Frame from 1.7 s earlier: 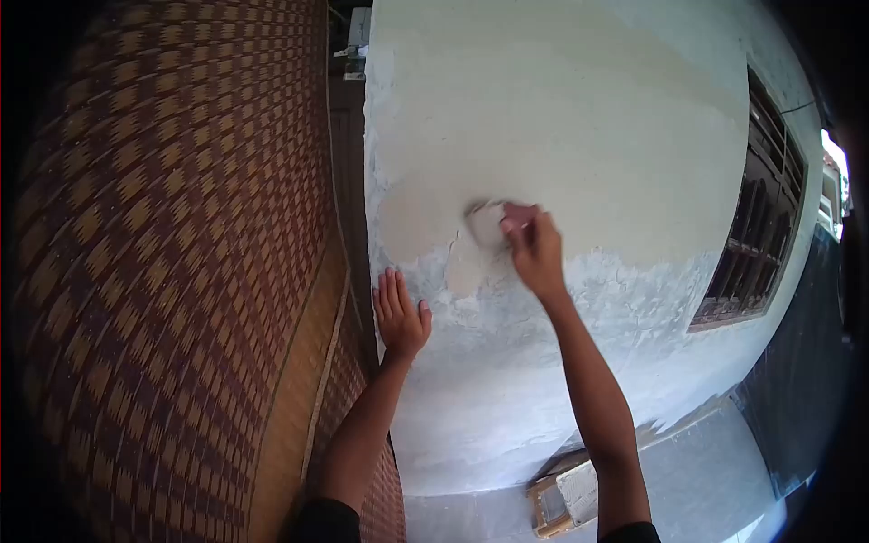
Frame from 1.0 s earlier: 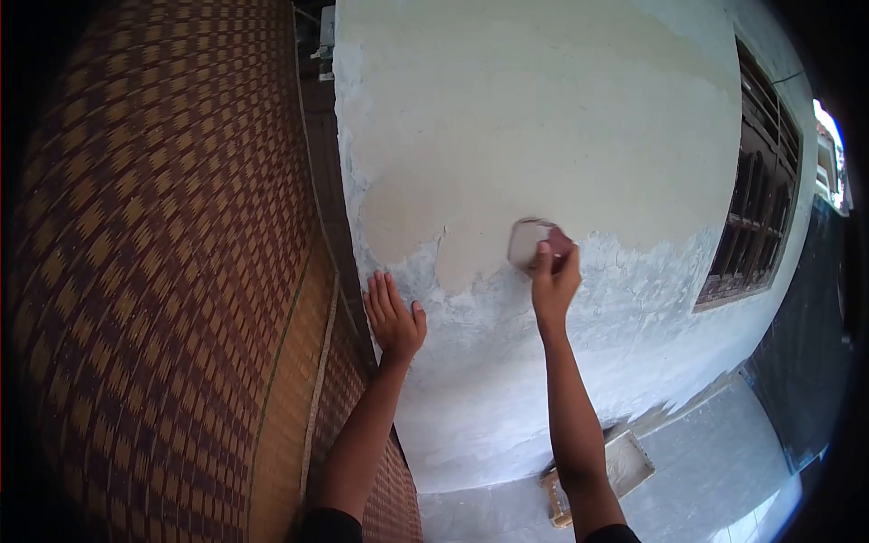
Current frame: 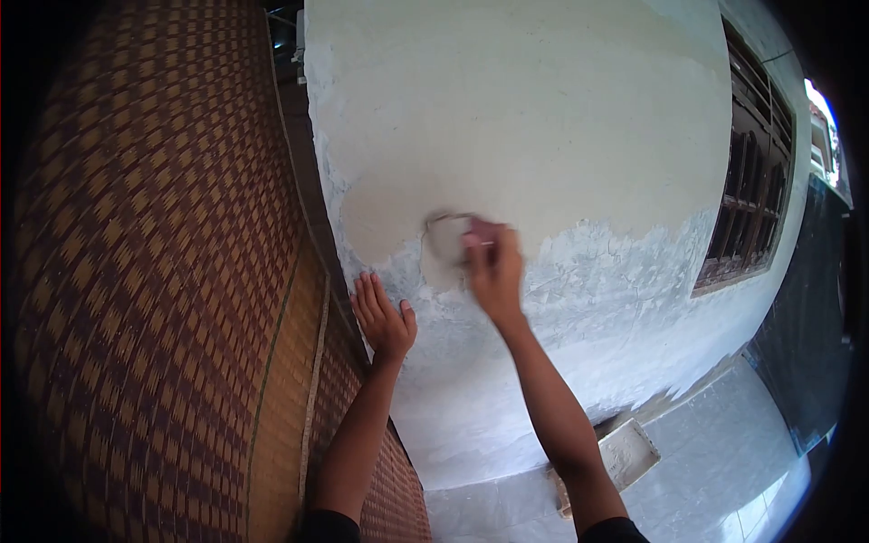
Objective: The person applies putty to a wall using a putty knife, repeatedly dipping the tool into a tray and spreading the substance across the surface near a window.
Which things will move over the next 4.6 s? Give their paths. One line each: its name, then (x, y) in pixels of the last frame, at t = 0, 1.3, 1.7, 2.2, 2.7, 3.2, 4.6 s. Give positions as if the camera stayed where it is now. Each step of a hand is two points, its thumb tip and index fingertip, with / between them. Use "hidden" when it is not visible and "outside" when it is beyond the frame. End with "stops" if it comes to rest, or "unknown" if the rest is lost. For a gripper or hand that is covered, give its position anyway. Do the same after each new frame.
reddish putty knife: (459, 239) (513, 213) (529, 217) (463, 249) (528, 249) (519, 244) (536, 227)
right hand: (471, 239)/(478, 227) (519, 209)/(527, 211) (534, 213)/(536, 217) (474, 249)/(482, 238) (533, 247)/(538, 245) (527, 245)/(531, 245) (543, 226)/(554, 218)

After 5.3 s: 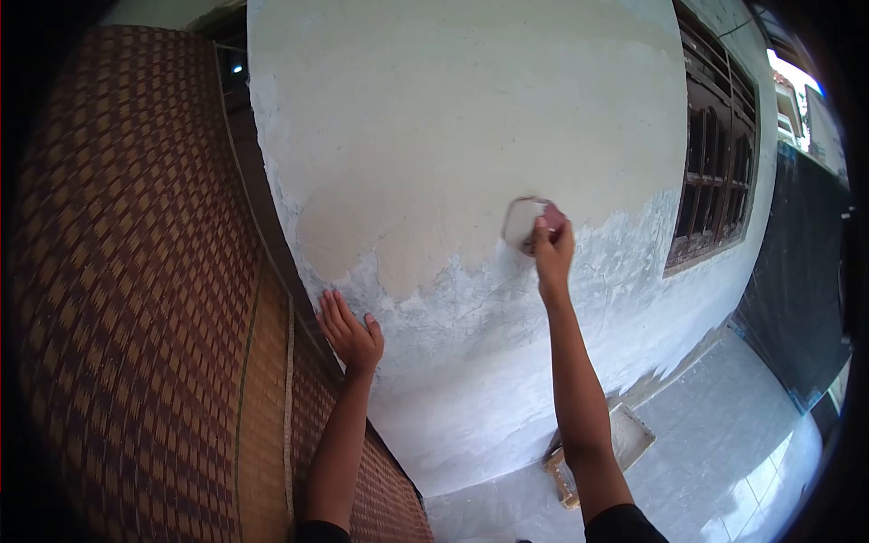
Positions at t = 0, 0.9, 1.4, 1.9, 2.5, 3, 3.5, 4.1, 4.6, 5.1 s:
reddish putty knife: (534, 224) (512, 233) (483, 240) (475, 237) (480, 237) (481, 229) (527, 226) (536, 225) (418, 237) (443, 205)
right hand: (540, 219)/(542, 218) (520, 228)/(524, 227) (493, 236)/(496, 235) (482, 233)/(489, 231) (486, 236)/(494, 230) (492, 226)/(499, 221) (534, 221)/(537, 222) (547, 222)/(546, 222) (433, 234)/(437, 227) (451, 199)/(457, 196)

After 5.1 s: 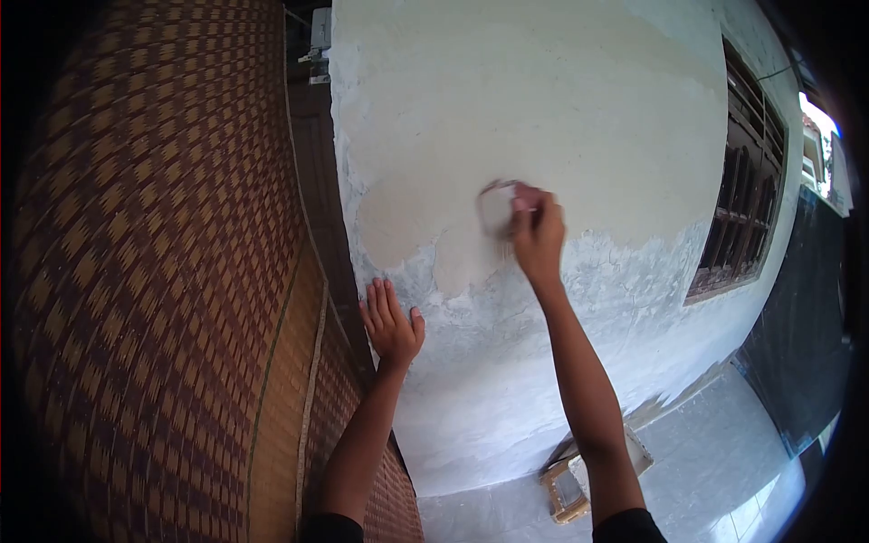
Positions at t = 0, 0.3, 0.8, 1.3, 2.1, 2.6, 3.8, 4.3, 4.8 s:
reddish putty knife: (508, 206) (500, 213) (481, 229) (499, 247) (526, 248) (502, 241) (521, 231) (579, 222) (627, 252)
right hand: (518, 202)/(523, 200) (509, 209)/(513, 202) (495, 228)/(497, 220) (511, 248)/(512, 238) (540, 246)/(544, 242) (515, 241)/(515, 232) (537, 230)/(540, 219) (593, 219)/(594, 215) (641, 248)/(636, 247)

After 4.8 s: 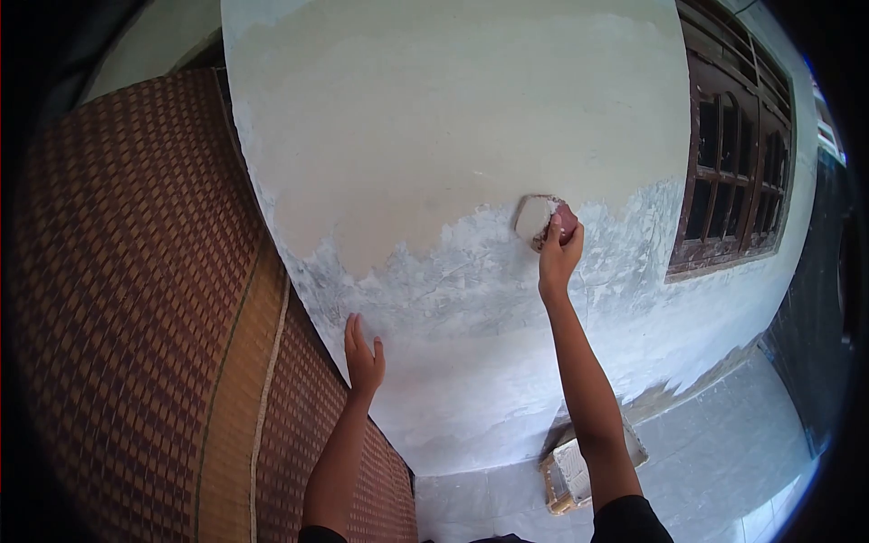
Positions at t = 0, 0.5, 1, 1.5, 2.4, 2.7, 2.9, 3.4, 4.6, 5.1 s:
reddish putty knife: (545, 221) (588, 323) (616, 436) (626, 475) (605, 461) (597, 467) (589, 476) (576, 487) (595, 466) (577, 477)
left hand: (374, 339)/(357, 315) (455, 363)/(454, 347) (520, 423)/(523, 416) (556, 477)/(556, 471) (566, 497)/(561, 489) stops
right hand: (558, 216)/(560, 216) (602, 317)/(598, 316) (625, 433)/(624, 429) (633, 471)/(635, 469) (607, 462)/(606, 457) (599, 469)/(598, 465) (591, 478)/(589, 473) (581, 487)/(578, 482) (600, 462)/(603, 459) (581, 472)/(582, 470)

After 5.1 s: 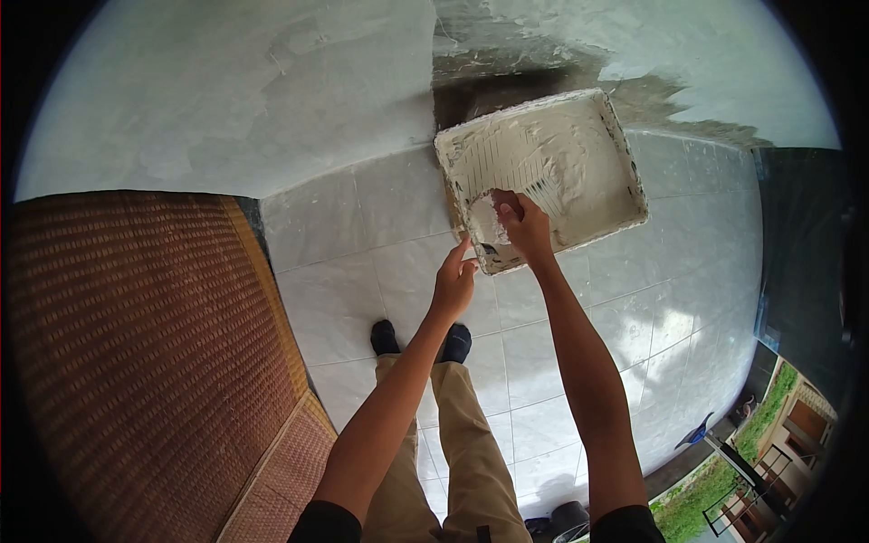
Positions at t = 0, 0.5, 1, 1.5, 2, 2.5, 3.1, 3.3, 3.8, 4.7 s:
reddish putty knife: (493, 216) (516, 221) (582, 199) (572, 213) hidden hidden hidden hidden hidden hidden
left hand: (469, 262)/(467, 235) (461, 261)/(458, 234) (475, 209)/(474, 178) (458, 230)/(455, 205) unknown
right hand: (503, 206)/(506, 198) (531, 210)/(523, 207) (607, 199)/(598, 198) (593, 213)/(583, 207) unknown

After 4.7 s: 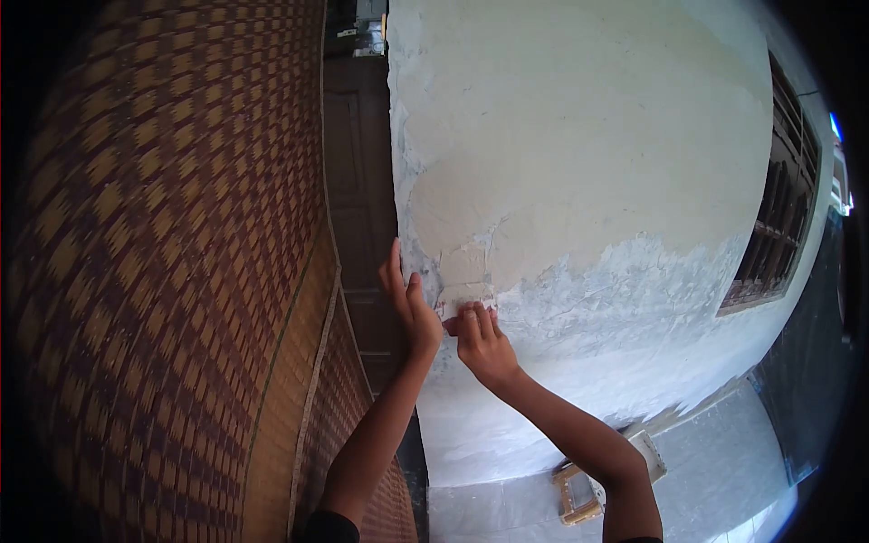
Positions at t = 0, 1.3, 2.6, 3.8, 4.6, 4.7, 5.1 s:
reddish putty knife: (467, 305) (538, 235) (518, 247) (571, 226) (506, 238) (555, 226) (576, 228)
right hand: (462, 328)/(468, 314) (540, 235)/(547, 236) (524, 245)/(536, 241) (581, 225)/(580, 227) (517, 241)/(530, 231) (564, 226)/(568, 223) (582, 225)/(579, 224)

